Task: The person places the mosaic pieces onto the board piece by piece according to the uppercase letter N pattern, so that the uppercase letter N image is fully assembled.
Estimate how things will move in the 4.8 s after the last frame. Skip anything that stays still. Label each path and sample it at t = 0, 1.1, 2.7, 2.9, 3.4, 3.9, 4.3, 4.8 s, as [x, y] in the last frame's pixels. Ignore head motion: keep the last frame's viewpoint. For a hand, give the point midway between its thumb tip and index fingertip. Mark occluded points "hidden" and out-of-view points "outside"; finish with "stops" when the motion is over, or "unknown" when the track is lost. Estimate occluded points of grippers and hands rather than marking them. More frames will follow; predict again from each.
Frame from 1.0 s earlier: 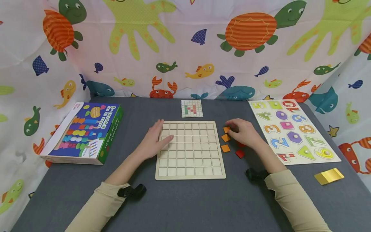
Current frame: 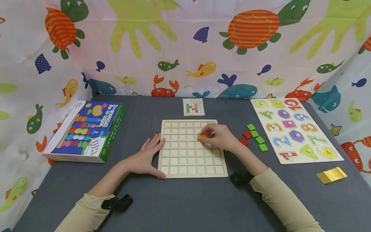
orange square tile: hidden [227, 137] [198, 144] stops
orange square tile: [227, 147] [227, 147] hidden hidden [226, 147] [226, 144] [205, 150] [199, 151]
right hand: [203, 137] [228, 137] [203, 145] [205, 144] [227, 146] [227, 146] [209, 151] [202, 154]

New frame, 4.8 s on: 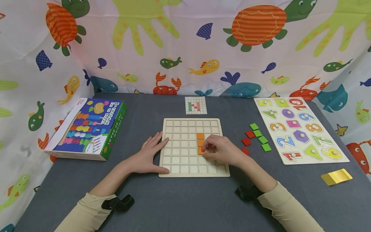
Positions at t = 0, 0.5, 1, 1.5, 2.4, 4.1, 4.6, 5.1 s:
red square tile: [246, 151] [245, 152] [244, 152] [243, 151] [204, 159] stops
red square tile: [246, 142] [246, 142] [246, 142] [246, 142] [246, 142] [246, 142] [238, 142] [206, 150]
right hand: [204, 153] [216, 148] [244, 149] [243, 151] [208, 162] [246, 141] [238, 142] [208, 151]

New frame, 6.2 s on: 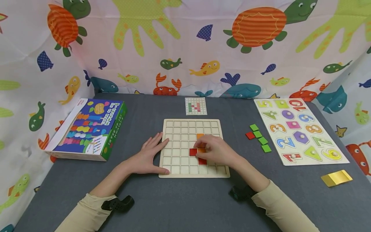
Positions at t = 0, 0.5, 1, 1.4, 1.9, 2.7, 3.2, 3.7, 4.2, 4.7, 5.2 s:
red square tile: [250, 135] [248, 136] [247, 136] [241, 138] [214, 140] [185, 144] stops
green square tile: [254, 128] [254, 128] [254, 128] [254, 128] [254, 128] [254, 128] [254, 128] [254, 128] [253, 127] [253, 127] [246, 129]
right hand: [197, 151] [230, 138] [246, 136] [241, 137] [214, 140] [186, 144] [190, 148] [194, 150] [234, 129] [252, 127] [246, 128]

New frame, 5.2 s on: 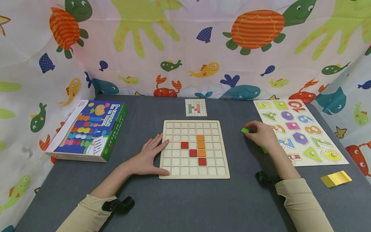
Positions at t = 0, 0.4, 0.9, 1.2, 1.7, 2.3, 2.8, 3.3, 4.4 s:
green square tile: [245, 130] [230, 131] [203, 133] [187, 138] [177, 138] stops
green square tile: [257, 135] [257, 135] [257, 135] [257, 135] [257, 135] [257, 135] [257, 135] [258, 135] [224, 136]
right hand: [245, 129] [231, 131] [204, 134] [187, 139] [178, 139] [179, 137] [199, 131] [249, 134] [224, 135]

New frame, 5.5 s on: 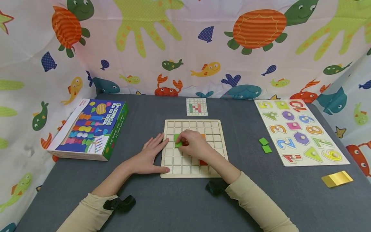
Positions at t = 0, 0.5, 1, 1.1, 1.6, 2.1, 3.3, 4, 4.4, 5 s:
green square tile: [263, 141] [263, 141] [263, 141] [263, 141] [263, 141] [255, 140] [185, 148] [177, 152] stops
right hand: [179, 145] [187, 142] [222, 139] [230, 138] [259, 139] [251, 138] [183, 148] [177, 152] [187, 150] [219, 147]

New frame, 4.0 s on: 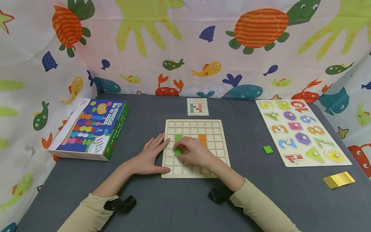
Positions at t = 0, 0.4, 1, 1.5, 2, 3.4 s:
green square tile: [268, 150] [268, 150] [268, 150] [268, 150] [259, 148] [208, 150]
right hand: [178, 152] [187, 150] [220, 148] [257, 147] [256, 147] [209, 150]

